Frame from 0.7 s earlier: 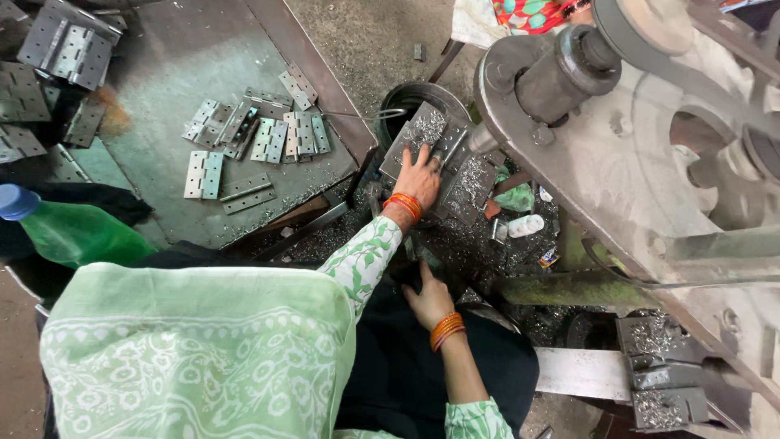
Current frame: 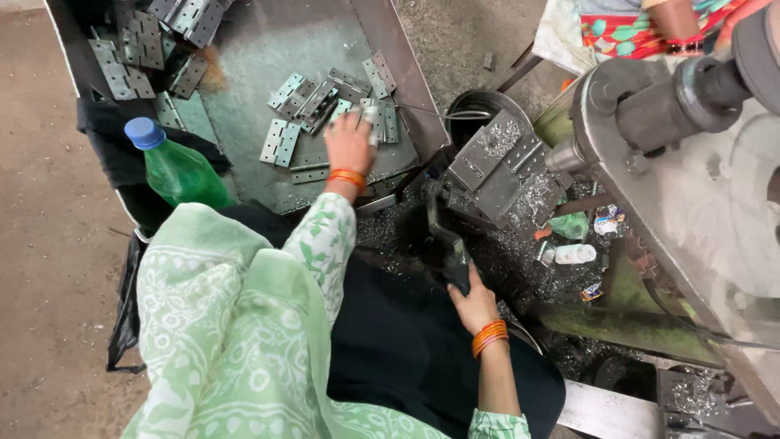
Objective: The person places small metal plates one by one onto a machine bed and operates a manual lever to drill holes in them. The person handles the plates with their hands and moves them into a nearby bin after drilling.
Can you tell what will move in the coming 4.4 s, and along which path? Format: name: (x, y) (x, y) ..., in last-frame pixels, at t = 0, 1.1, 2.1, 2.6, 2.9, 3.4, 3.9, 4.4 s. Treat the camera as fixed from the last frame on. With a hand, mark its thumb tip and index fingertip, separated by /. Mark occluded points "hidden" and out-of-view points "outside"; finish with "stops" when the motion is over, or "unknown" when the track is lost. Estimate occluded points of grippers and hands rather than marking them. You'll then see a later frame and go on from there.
steel hinge plate with holes: (280, 143) (402, 142) (498, 194) (504, 186) (517, 183) (520, 183) (528, 165) (527, 170)
dark metal lever handle: (453, 259) (466, 272) (469, 267) (459, 273) (459, 268) (470, 268) stops
steel hinge plate with holes: (523, 156) (523, 156) (523, 156) (528, 151) (541, 145) hidden hidden hidden
left hand: (370, 139)/(369, 119) (384, 153)/(387, 128) (492, 204)/(490, 195) (492, 203)/(494, 190) (492, 205)/(497, 192) (500, 196)/(502, 187) (503, 187)/(506, 180) (507, 191)/(512, 175)
right hand: (450, 286)/(473, 257) (453, 291)/(477, 267) (451, 288)/(474, 265) (441, 299)/(466, 274) (442, 296)/(468, 271) (453, 299)/(479, 271) (460, 292)/(482, 268) (453, 294)/(481, 266)

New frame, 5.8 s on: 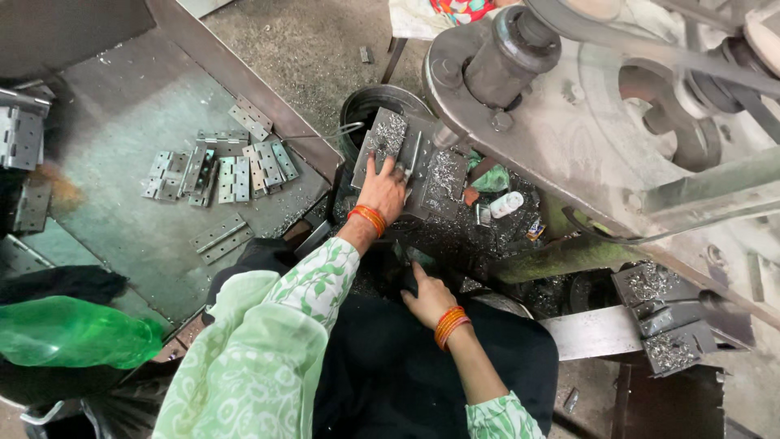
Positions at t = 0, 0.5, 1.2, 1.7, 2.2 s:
steel hinge plate with holes: (413, 159) (403, 192) (432, 191) (408, 183) (407, 171)
left hand: (400, 188)/(400, 177) (385, 219)/(386, 206) (408, 180)/(406, 168) (389, 198)/(392, 184) (398, 200)/(396, 189)
right hand: (404, 295)/(418, 259) (403, 298)/(417, 261) (456, 207)/(467, 197) (405, 224)/(405, 198) (399, 306)/(417, 267)

